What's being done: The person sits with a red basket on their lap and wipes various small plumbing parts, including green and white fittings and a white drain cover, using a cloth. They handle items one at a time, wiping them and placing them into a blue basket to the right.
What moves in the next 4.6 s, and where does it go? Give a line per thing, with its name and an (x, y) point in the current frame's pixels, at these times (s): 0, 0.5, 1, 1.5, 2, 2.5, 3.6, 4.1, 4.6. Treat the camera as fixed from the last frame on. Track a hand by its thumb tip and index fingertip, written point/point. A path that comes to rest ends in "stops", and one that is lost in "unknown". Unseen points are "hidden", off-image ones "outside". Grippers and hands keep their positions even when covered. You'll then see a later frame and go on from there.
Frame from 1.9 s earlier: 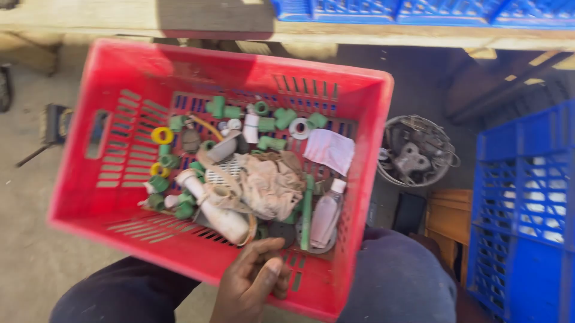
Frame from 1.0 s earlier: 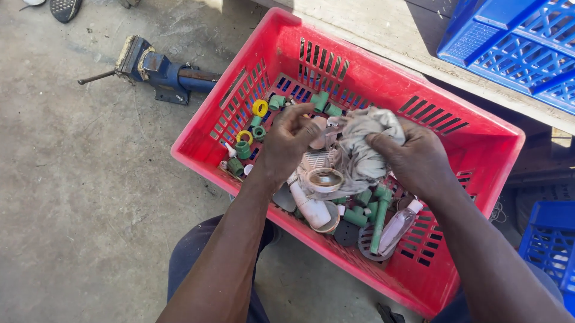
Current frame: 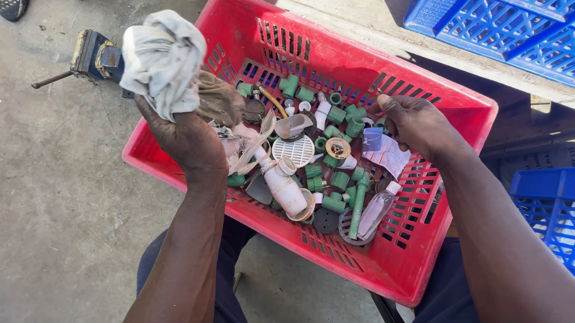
dirty beige cloth rag: (175, 72) (147, 87) (179, 93) (234, 122) (222, 137) (236, 131) (308, 186) (306, 194) (312, 190)
white flared plastic socket fitting: (323, 113) (323, 113) (323, 113) (323, 113) (316, 115) (309, 117) (339, 137) (322, 141) (323, 136)
left hand: (184, 91)/(143, 73) (148, 93)/(138, 83) (164, 85)/(154, 77) (212, 96)/(207, 104) (202, 101)/(195, 105) (239, 115)/(229, 110) (320, 138)/(325, 120) (319, 147)/(320, 127) (314, 143)/(315, 126)
right hand: (385, 99)/(375, 110) (358, 145)/(351, 142) (337, 166)/(328, 163) (320, 118)/(328, 126) (307, 119)/(316, 128) (325, 98)/(329, 120) (345, 120)/(342, 139) (334, 125)/(330, 126) (325, 125)/(328, 121)

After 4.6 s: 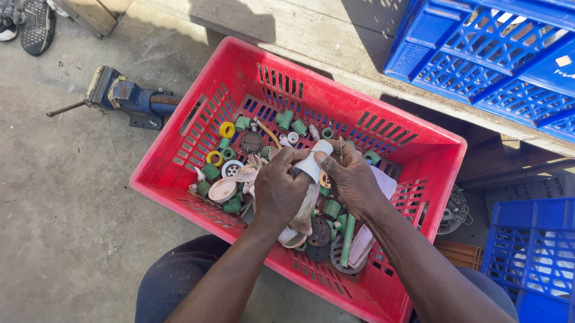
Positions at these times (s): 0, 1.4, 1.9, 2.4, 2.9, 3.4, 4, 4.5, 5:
dirty beige cloth rag: (304, 208) (320, 154) (304, 173) (310, 170) (290, 164) (296, 172) (309, 173) (314, 202) (308, 206)
white flared plastic socket fitting: (314, 161) (345, 171) (354, 144) (324, 162) (281, 157) (288, 159) (298, 161) (294, 176) (300, 173)
thin brass-coloured rod: (341, 150) hidden hidden (342, 147) (372, 128) (358, 37) (361, 50) stops
left hand: (307, 167)/(308, 152) (324, 189)/(307, 159) (294, 148)/(285, 144) (304, 149)/(310, 133) (277, 136)/(272, 135) (298, 134)/(291, 146) (271, 120)/(307, 130) (281, 138)/(291, 147) (282, 144)/(278, 139)
right hand: (316, 151)/(319, 148) (339, 157)/(333, 155) (331, 158)/(354, 146) (328, 153)/(321, 155) (369, 142)/(360, 133) (365, 53)/(363, 37) (338, 173)/(337, 151) (307, 172)/(309, 185) (289, 157)/(296, 142)

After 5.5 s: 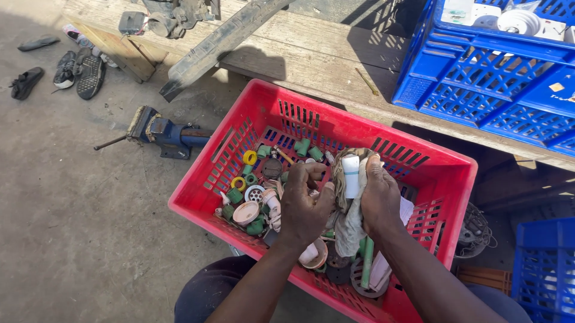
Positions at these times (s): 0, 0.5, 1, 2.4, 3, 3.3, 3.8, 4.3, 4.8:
dirty beige cloth rag: (349, 206) (344, 209) (346, 187) (364, 237) (331, 230) (361, 253) (318, 223) (345, 250) (318, 223)
white flared plastic socket fitting: (350, 176) (329, 173) (330, 185) (330, 195) (324, 192) (337, 215) (331, 203) (326, 191) (315, 185)
left hand: (325, 183)/(322, 170) (316, 186)/(317, 178) (316, 169)/(341, 178) (309, 173)/(322, 181) (314, 174)/(317, 185) (334, 203)/(330, 203) (301, 167)/(320, 185) (315, 181)/(323, 175) (307, 169)/(310, 179)
right hand: (370, 153)/(350, 167) (349, 166)/(339, 168) (344, 175)/(348, 162) (342, 170)/(338, 180) (336, 173)/(328, 186) (328, 202)/(318, 210) (318, 194)/(313, 175) (330, 170)/(321, 186) (330, 182)/(323, 180)

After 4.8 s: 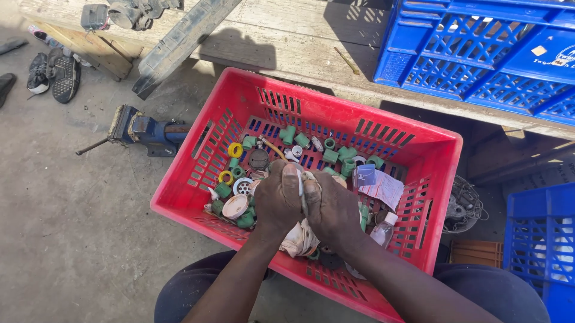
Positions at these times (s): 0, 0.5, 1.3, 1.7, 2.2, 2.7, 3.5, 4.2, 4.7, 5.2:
dirty beige cloth rag: (303, 224) (295, 218) (325, 229) (311, 187) (325, 192) (335, 220) (321, 218) (308, 208) (326, 218) (316, 207)
white flared plastic socket fitting: (299, 182) (303, 182) (309, 182) (292, 168) (293, 178) (303, 192) (302, 210) (300, 220) (303, 196) (303, 204)
left hand: (288, 167)/(294, 175) (271, 160)/(303, 165) (286, 164)/(305, 176) (304, 171)/(294, 168) (295, 186)/(295, 168) (297, 199)/(298, 187) (308, 230)/(301, 220) (304, 240)/(303, 237) (303, 210)/(303, 186) (313, 218)/(306, 199)
right hand: (312, 180)/(306, 177) (289, 195)/(286, 163) (326, 151)/(308, 164) (330, 152)/(316, 148) (323, 173)/(316, 158) (311, 188)/(315, 180) (306, 204)/(303, 191) (305, 210)/(305, 201) (312, 196)/(311, 183) (311, 198)/(307, 183)

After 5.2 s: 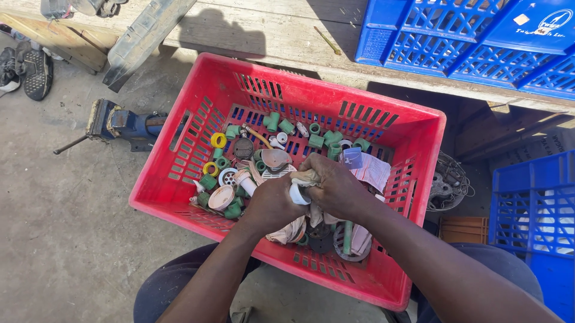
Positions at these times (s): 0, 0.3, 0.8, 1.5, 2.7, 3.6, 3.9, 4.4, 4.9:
dirty beige cloth rag: (311, 197) (293, 205) (330, 201) (319, 215) (317, 186) (290, 207) (288, 203) (296, 197) (299, 199)
white flared plastic socket fitting: (297, 194) (293, 219) (291, 186) (294, 177) (273, 165) (274, 161) (275, 157) (270, 154) (298, 149)
left hand: (309, 209)/(300, 188) (305, 252)/(303, 242) (316, 199)/(316, 177) (287, 169)/(295, 162) (303, 171)/(292, 154) (254, 146)/(291, 145) (294, 151)/(283, 144) (235, 134)/(269, 135) (271, 144)/(289, 151)
right hand: (306, 188)/(301, 173) (288, 202)/(284, 199) (311, 185)/(307, 166) (284, 179)/(286, 176) (311, 148)/(309, 141) (272, 167)/(274, 157) (285, 179)/(291, 151) (277, 189)/(286, 149) (284, 160)/(295, 144)

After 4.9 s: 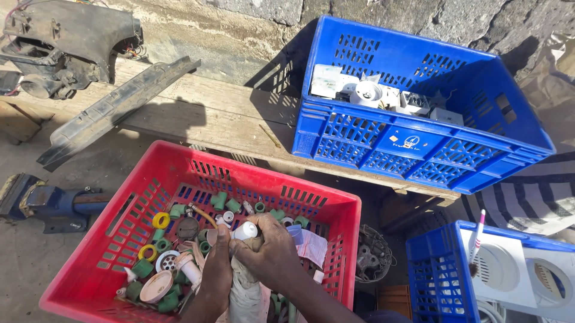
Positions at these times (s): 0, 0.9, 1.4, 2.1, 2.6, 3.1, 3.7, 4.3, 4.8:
dirty beige cloth rag: (246, 283) (242, 266) (222, 270) (167, 231) (174, 222) (182, 229) (257, 232) (280, 261) (251, 275)
round white slotted drain cover: hidden hidden hidden (247, 248) (233, 238) (246, 213) (289, 239) (284, 251) (280, 262)
left hand: (220, 227)/(237, 232) (244, 224)/(246, 226) (215, 217)/(215, 227) (115, 192)/(123, 199) (137, 188)/(143, 197) (137, 186)/(146, 195) (239, 201)/(239, 206) (277, 227)/(264, 232) (242, 235)/(263, 234)
right hand: (233, 244)/(244, 227) (361, 111)/(362, 115) (359, 107)/(356, 110) (286, 249)/(284, 245) (252, 250)/(248, 241) (261, 224)/(268, 217) (303, 216)/(292, 214) (279, 218)/(272, 234) (274, 222)/(269, 242)

